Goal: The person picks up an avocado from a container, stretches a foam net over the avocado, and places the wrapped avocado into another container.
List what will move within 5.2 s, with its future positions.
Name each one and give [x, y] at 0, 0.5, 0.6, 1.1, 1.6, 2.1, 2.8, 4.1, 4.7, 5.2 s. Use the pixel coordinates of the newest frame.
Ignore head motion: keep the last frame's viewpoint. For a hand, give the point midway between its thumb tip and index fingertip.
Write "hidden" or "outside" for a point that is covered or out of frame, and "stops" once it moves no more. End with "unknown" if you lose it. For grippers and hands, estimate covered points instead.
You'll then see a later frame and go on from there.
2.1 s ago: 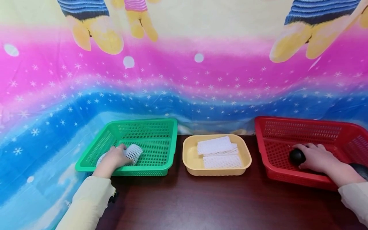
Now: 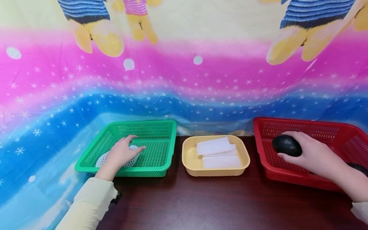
dark avocado: [287, 146] [276, 155] [272, 158] [254, 174] [243, 182] [233, 192] [229, 194] [226, 195] [225, 193] [228, 192]
left hand: [142, 142] [151, 139] [154, 139] [169, 136] [184, 135] [200, 141] [210, 144] [210, 149] [209, 143] [208, 143]
right hand: [283, 146] [270, 153] [266, 156] [248, 172] [237, 181] [228, 192] [224, 194] [221, 197] [221, 195] [223, 192]

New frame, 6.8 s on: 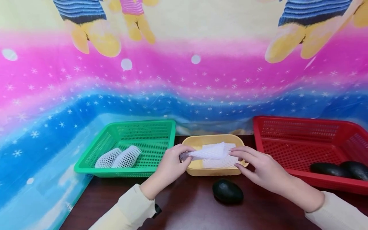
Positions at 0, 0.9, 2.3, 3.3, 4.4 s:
white foam net sleeve: [209, 152] [211, 167] [207, 175] [206, 179] [202, 179]
left hand: [196, 155] [209, 170] [202, 171] [202, 172] [199, 177]
right hand: [235, 161] [226, 181] [226, 183] [224, 190] [216, 188]

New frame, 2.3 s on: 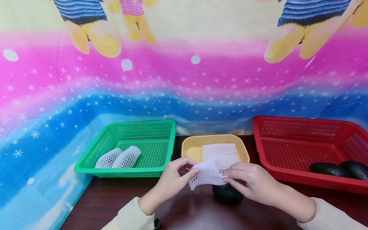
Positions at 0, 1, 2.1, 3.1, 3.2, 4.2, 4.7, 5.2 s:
white foam net sleeve: [207, 174] [206, 179] [203, 179] [200, 186] [199, 186] [204, 180] [202, 182] [202, 179]
left hand: [202, 171] [202, 171] [199, 176] [204, 179] [202, 179] [191, 171] [201, 174] [209, 182]
right hand: [226, 182] [225, 189] [216, 188] [216, 195] [216, 195] [229, 189] [222, 189] [217, 188]

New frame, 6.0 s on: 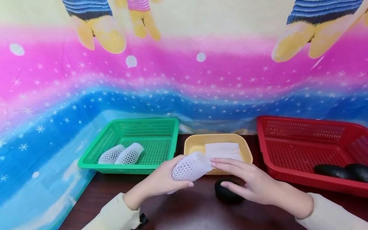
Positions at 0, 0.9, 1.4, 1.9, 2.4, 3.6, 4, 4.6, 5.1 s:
dark avocado: [229, 191] [229, 191] [229, 191] [233, 192] [234, 195] [234, 183] [229, 184] [227, 185] [223, 184]
white foam net sleeve: [192, 167] [190, 178] [189, 180] [190, 181] [190, 182] [194, 187] [198, 188] [200, 184] [201, 184]
left hand: [196, 172] [194, 182] [193, 184] unknown
right hand: [218, 176] [232, 189] [228, 193] [228, 192] [229, 195] [231, 185] [227, 186] [224, 186] [221, 186]

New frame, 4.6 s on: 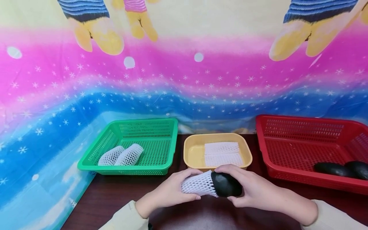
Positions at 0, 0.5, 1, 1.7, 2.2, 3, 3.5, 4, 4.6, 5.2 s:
dark avocado: [225, 185] [221, 184] [218, 185] [216, 185] [214, 187] [213, 184] [215, 178] [215, 178] [215, 178] [212, 181]
white foam net sleeve: [200, 184] [201, 184] [202, 184] [205, 185] [209, 186] [210, 184] [211, 178] [210, 178] [212, 178] [213, 181]
left hand: [204, 187] [209, 186] [210, 185] [214, 184] [219, 186] [211, 187] [214, 179] [207, 178] [212, 178] [213, 181]
right hand: [223, 186] [220, 186] [221, 186] [223, 187] [222, 190] [222, 185] [228, 180] [230, 179] [234, 183] [233, 187]

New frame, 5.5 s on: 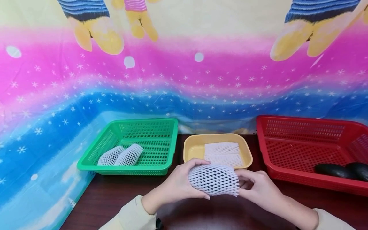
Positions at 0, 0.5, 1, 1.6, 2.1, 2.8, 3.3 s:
dark avocado: [212, 180] [210, 180] [209, 181] [202, 174] [189, 159] [159, 140] [154, 143]
white foam net sleeve: [214, 180] [212, 180] [211, 181] [206, 174] [193, 159] [162, 138] [156, 141]
left hand: [212, 180] [212, 181] [210, 182] [205, 175] [191, 160] [160, 141] [153, 144]
right hand: [235, 185] [232, 185] [229, 185] [230, 179] [243, 169] [274, 156] [298, 143]

